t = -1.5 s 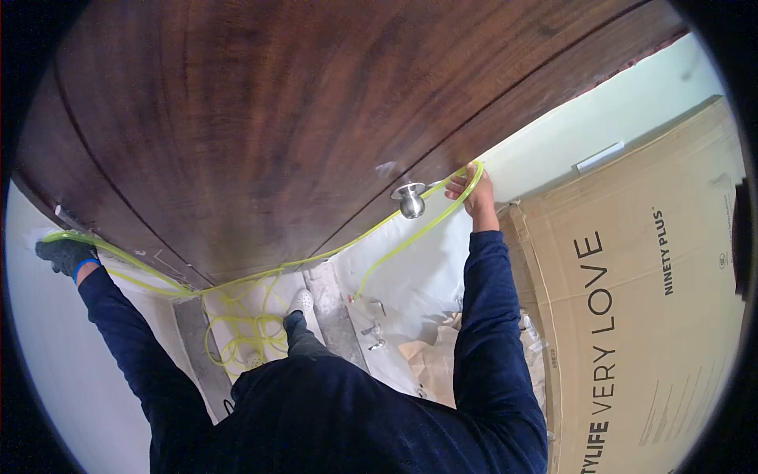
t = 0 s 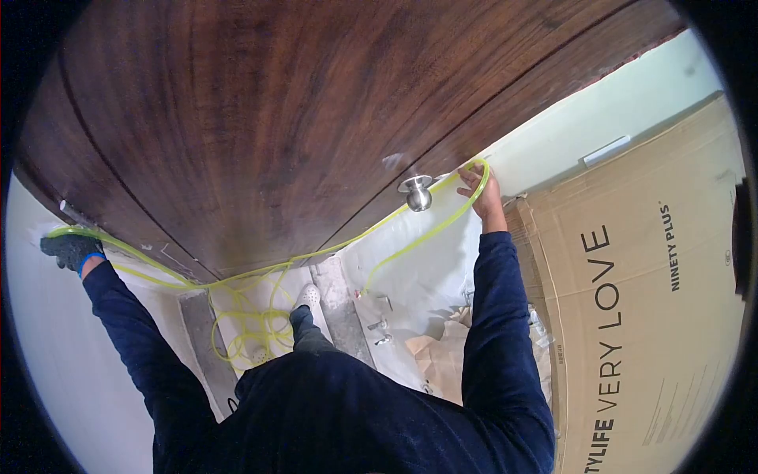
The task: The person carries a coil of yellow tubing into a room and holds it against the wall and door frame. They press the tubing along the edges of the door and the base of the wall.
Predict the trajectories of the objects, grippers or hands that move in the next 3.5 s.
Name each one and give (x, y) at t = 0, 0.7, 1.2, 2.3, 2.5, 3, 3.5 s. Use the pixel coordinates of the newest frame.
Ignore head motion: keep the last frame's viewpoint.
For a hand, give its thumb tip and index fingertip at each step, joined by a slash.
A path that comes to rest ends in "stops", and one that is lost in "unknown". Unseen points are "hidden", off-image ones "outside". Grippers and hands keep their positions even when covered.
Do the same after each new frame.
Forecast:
yellow tubing: (284, 263) (284, 263) (282, 261) (212, 290) (210, 302) (246, 310) (248, 310)
left hand: (48, 234)/(58, 244) (47, 236)/(62, 243) (53, 227)/(56, 242) (49, 249)/(63, 235) (57, 239)/(61, 236) (78, 213)/(60, 244) (85, 213)/(63, 240)

